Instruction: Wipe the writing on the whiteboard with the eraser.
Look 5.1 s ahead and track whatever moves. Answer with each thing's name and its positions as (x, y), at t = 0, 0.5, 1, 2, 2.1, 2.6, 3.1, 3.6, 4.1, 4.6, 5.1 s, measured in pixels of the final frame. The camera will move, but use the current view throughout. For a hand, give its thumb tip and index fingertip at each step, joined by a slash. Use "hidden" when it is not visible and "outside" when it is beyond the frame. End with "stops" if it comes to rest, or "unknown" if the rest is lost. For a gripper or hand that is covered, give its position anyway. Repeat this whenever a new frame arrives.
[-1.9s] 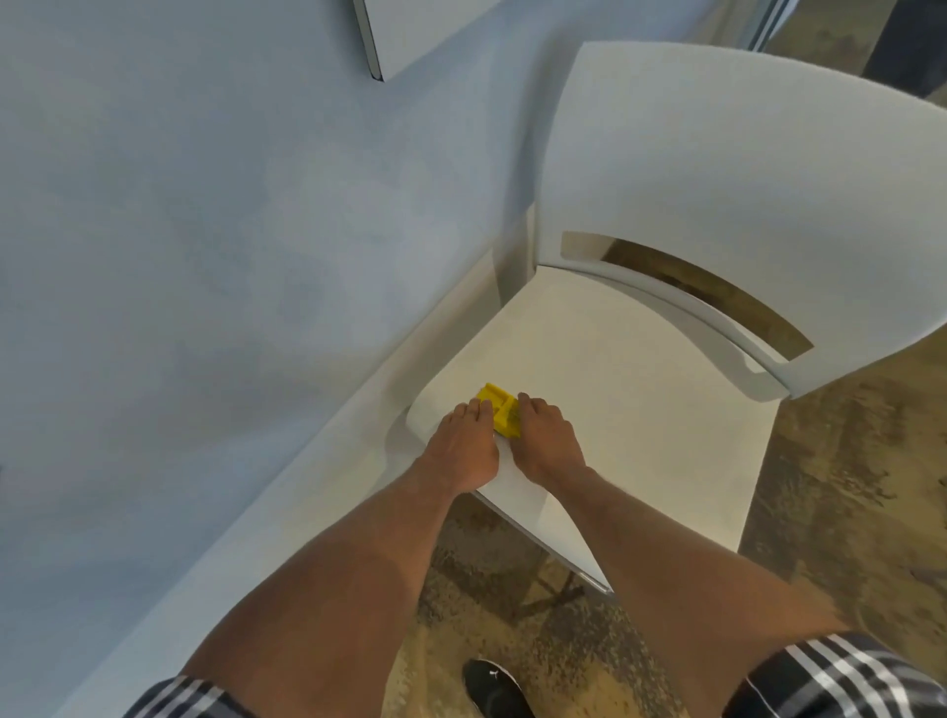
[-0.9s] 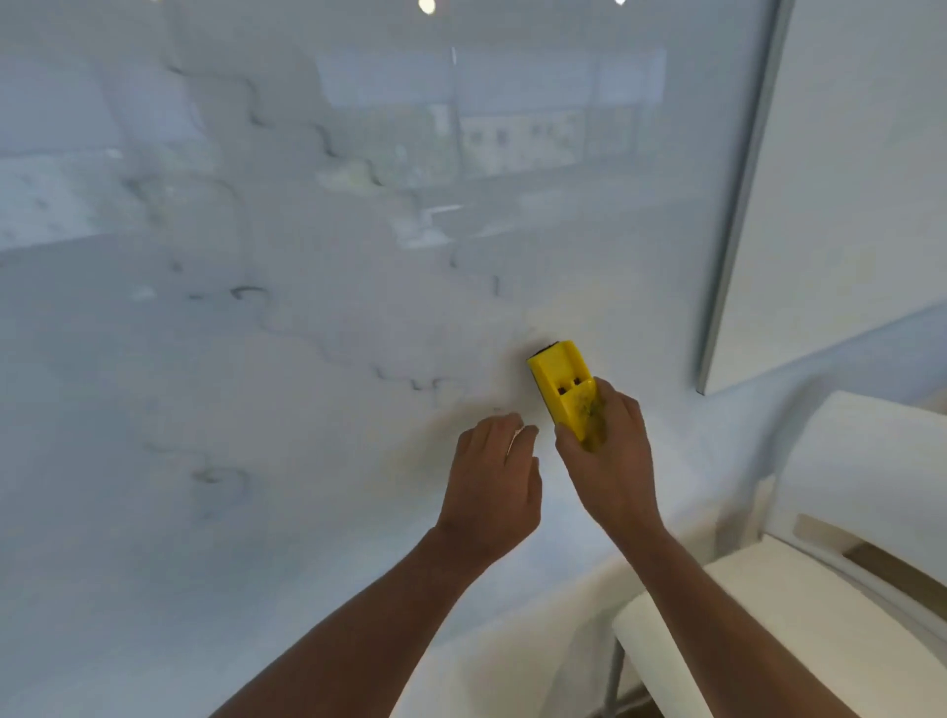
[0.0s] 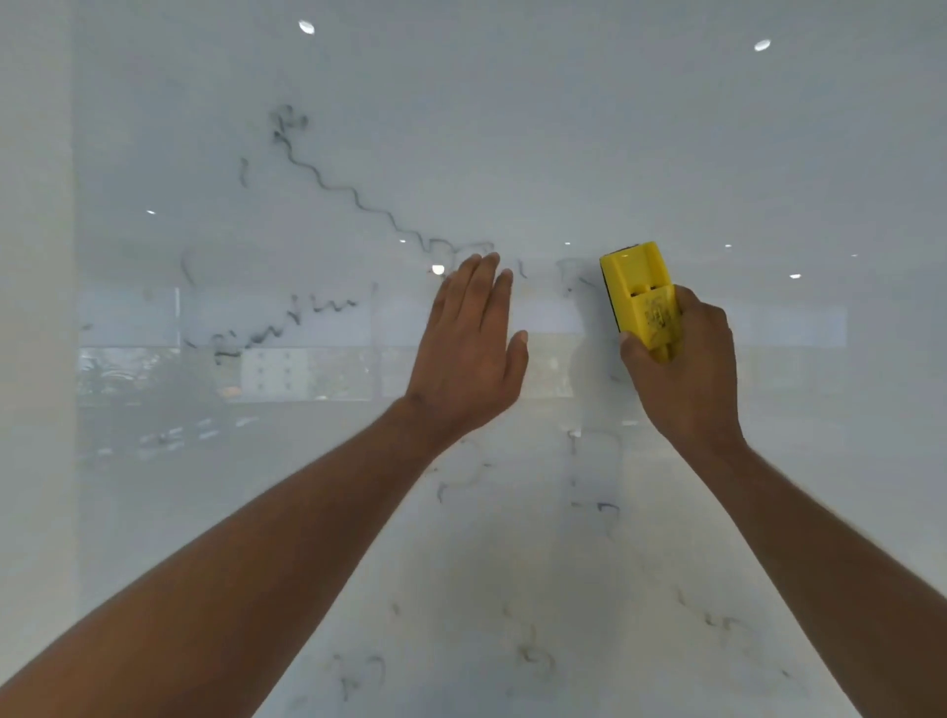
yellow whiteboard eraser: (642, 301) (534, 192) (450, 129) (235, 240) (250, 185) (215, 289) (202, 490) (187, 490) (203, 484) (307, 416) (435, 265)
left hand: (514, 332)/(494, 278) (310, 251)/(275, 202) (157, 275)/(128, 227) (142, 291)/(123, 239) (138, 293)/(123, 240) (111, 311)/(125, 250) (112, 317)/(125, 251) (115, 318)/(123, 250) (123, 323)/(130, 254) (213, 291)/(217, 245) (300, 272)/(292, 230)
right hand: (630, 339)/(658, 308) (527, 229)/(560, 187) (442, 162)/(468, 113) (263, 258)/(239, 224) (279, 201)/(265, 160) (246, 298)/(206, 271) (230, 477)/(196, 465) (202, 500)/(174, 484) (240, 471)/(205, 453) (341, 422)/(303, 394) (445, 314)/(436, 268)

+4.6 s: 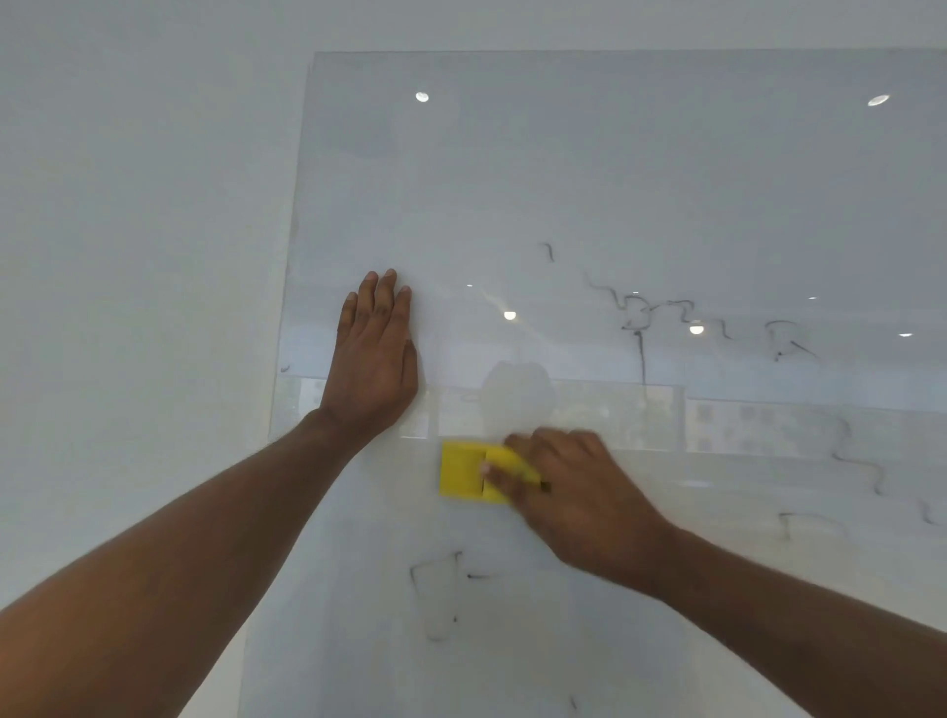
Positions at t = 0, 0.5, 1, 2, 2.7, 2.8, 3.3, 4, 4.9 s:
yellow whiteboard eraser: (487, 472) (630, 320) (562, 258) (817, 283) (816, 371) (757, 518) (864, 447) (622, 649) (600, 441)
left hand: (397, 338)/(398, 292) (481, 322)/(470, 280) (472, 321)/(450, 281) (514, 339)/(497, 293) (583, 342)/(572, 295) (583, 341)/(573, 295) (581, 346)/(569, 297) (525, 380)/(515, 328) (429, 407)/(417, 353)
right hand: (522, 481)/(488, 449) (637, 372)/(632, 323) (585, 289)/(572, 243) (820, 326)/(832, 276) (822, 439)/(819, 390) (794, 534)/(763, 497) (855, 511)/(859, 462) (660, 652)/(618, 633) (595, 495)/(593, 447)

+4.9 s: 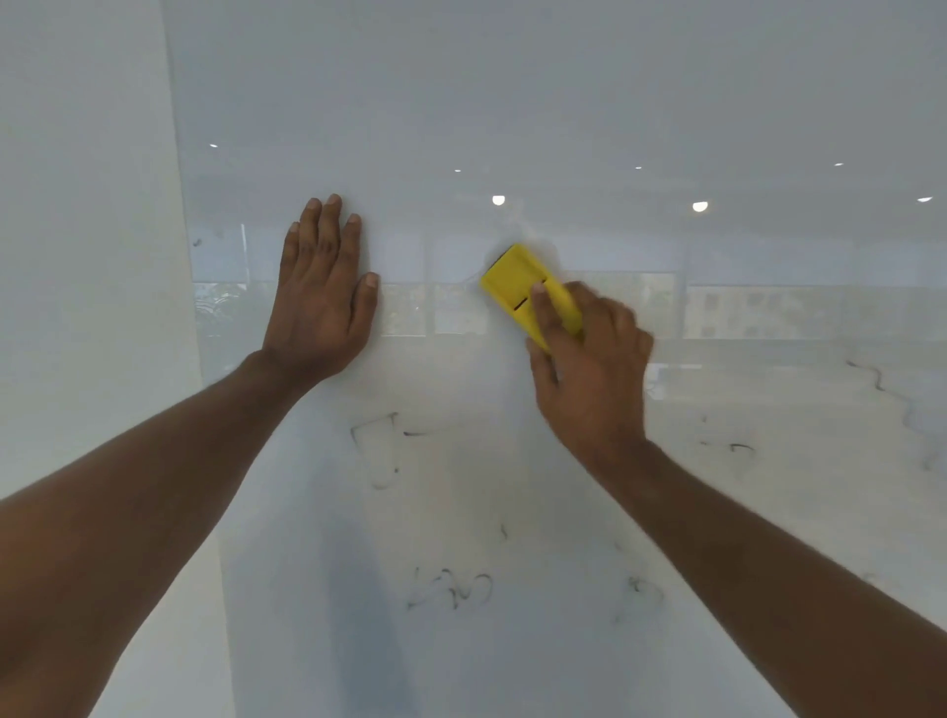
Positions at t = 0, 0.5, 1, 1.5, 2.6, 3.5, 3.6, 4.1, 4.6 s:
yellow whiteboard eraser: (531, 299) (420, 332) (406, 353) (466, 371) (708, 530) outside outside outside outside
left hand: (359, 274)/(341, 215) (316, 309)/(301, 252) (315, 311)/(302, 257) (327, 311)/(307, 256) (611, 282)/(591, 215) (681, 303)/(658, 239) (696, 311)/(673, 248) (755, 331)/(741, 267) (762, 331)/(746, 271)
right hand: (526, 353)/(522, 305) (448, 364)/(431, 318) (434, 391)/(412, 349) (495, 400)/(469, 364) (766, 526)/(734, 498) outside outside outside outside

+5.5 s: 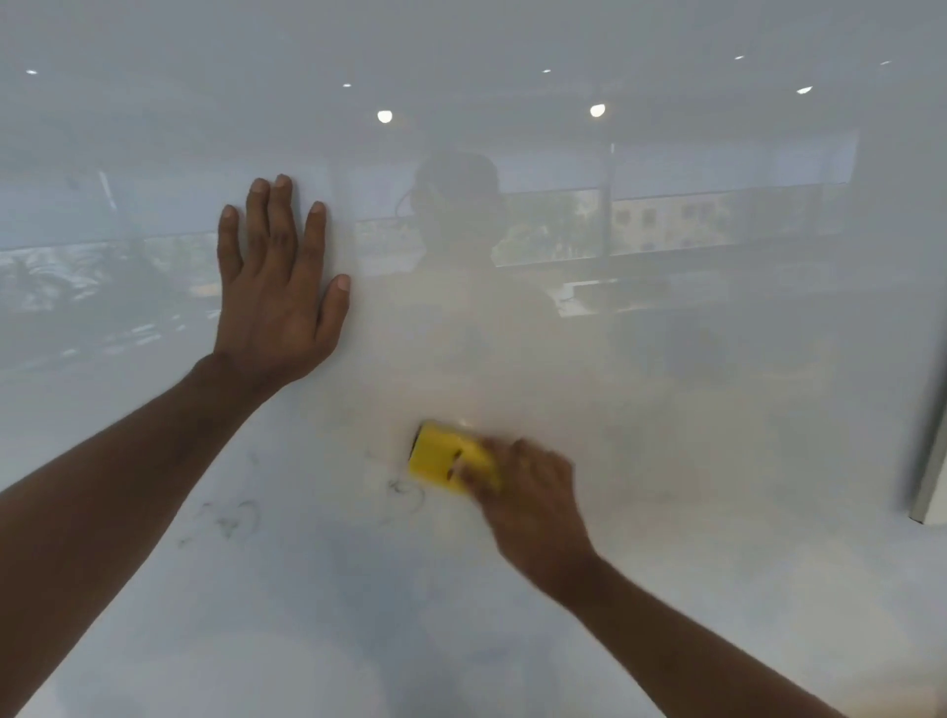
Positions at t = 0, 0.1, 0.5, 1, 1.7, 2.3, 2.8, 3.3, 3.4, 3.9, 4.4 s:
yellow whiteboard eraser: (456, 460) (417, 527) (402, 402) (336, 347) (205, 453) (216, 447) (402, 353) (506, 474) (603, 384) (578, 627) (692, 463)
left hand: (335, 270)/(305, 198) (305, 272)/(275, 201) (184, 290)/(142, 219) (135, 299)/(92, 229) (118, 316)/(82, 250) (125, 318)/(86, 255) (237, 333)/(201, 273) (383, 315)/(358, 256) (405, 312)/(377, 253) (461, 313)/(431, 254) (463, 317)/(429, 258)
right hand: (489, 483)/(460, 460) (454, 525)/(418, 516) (426, 458)/(396, 429) (360, 387)/(344, 340) (232, 497)/(194, 475) (249, 494)/(213, 472) (424, 392)/(410, 346) (554, 478)/(527, 453) (623, 415)/(621, 379) (617, 643)/(580, 621) (693, 501)/(703, 468)

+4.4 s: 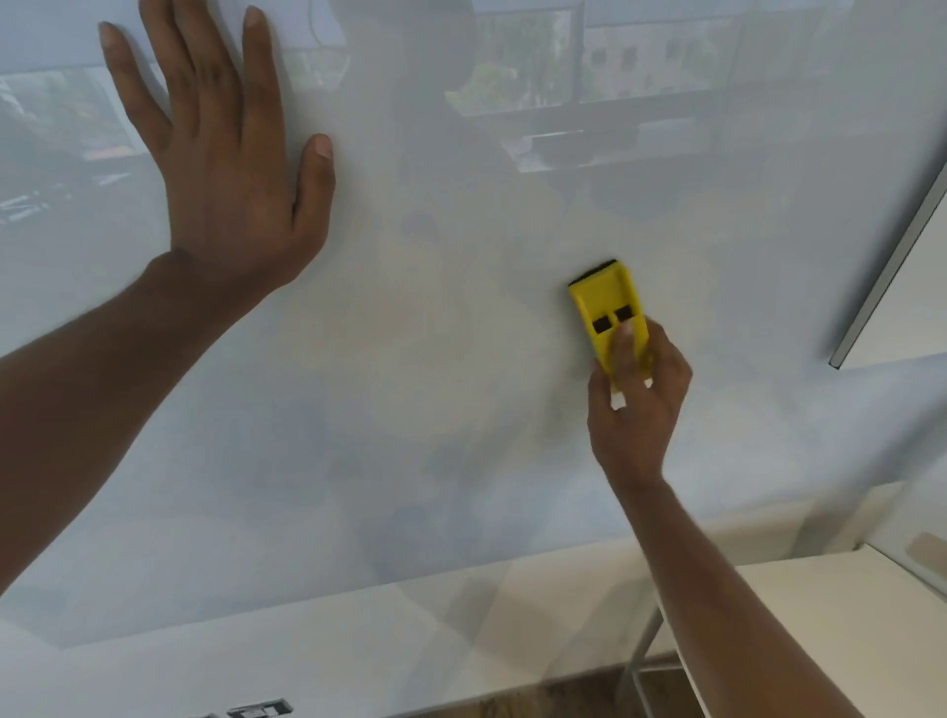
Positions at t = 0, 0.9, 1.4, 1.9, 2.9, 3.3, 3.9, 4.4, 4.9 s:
yellow whiteboard eraser: (611, 320) (553, 257) outside outside hidden outside hidden hidden outside
left hand: (295, 122)/(215, 10) (302, 127)/(231, 7) (108, 53)/outside outside outside outside outside outside outside
right hand: (609, 361)/(622, 324) (534, 325)/(547, 276) (575, 83)/outside outside unknown

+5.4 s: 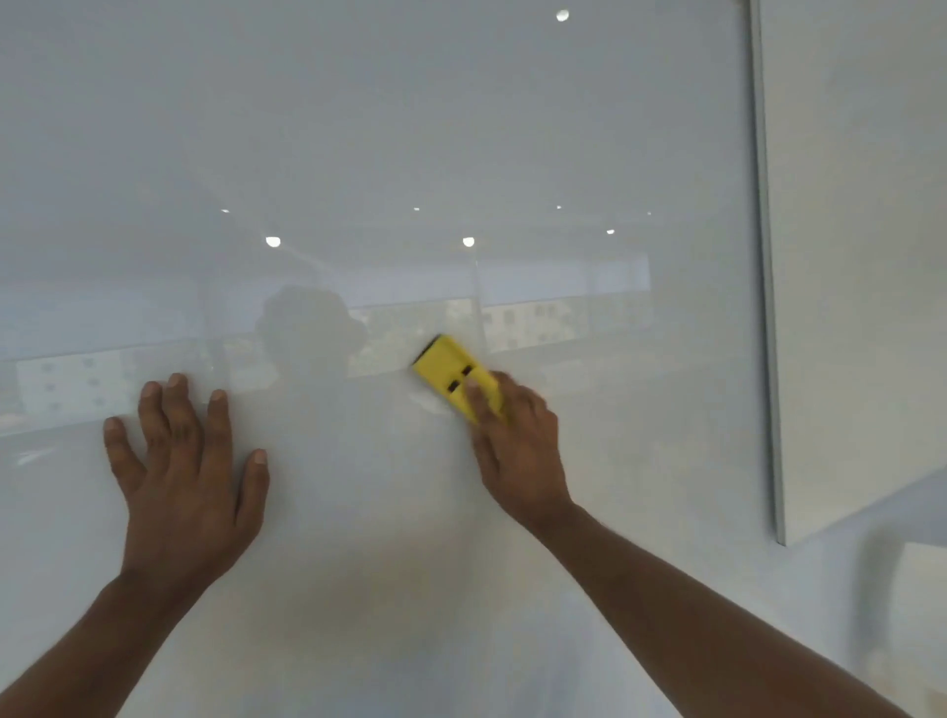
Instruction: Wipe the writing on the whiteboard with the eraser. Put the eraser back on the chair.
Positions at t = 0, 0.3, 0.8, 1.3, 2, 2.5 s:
yellow whiteboard eraser: (459, 379) (612, 456) (703, 575) (785, 664) outside outside
left hand: (251, 450)/(209, 395) (372, 492)/(338, 439) (525, 569)/(500, 517) (680, 653)/(653, 600) outside outside
right hand: (483, 425)/(475, 379) (599, 499)/(628, 457) (694, 606)/(718, 565) (794, 715)/(806, 660) outside outside

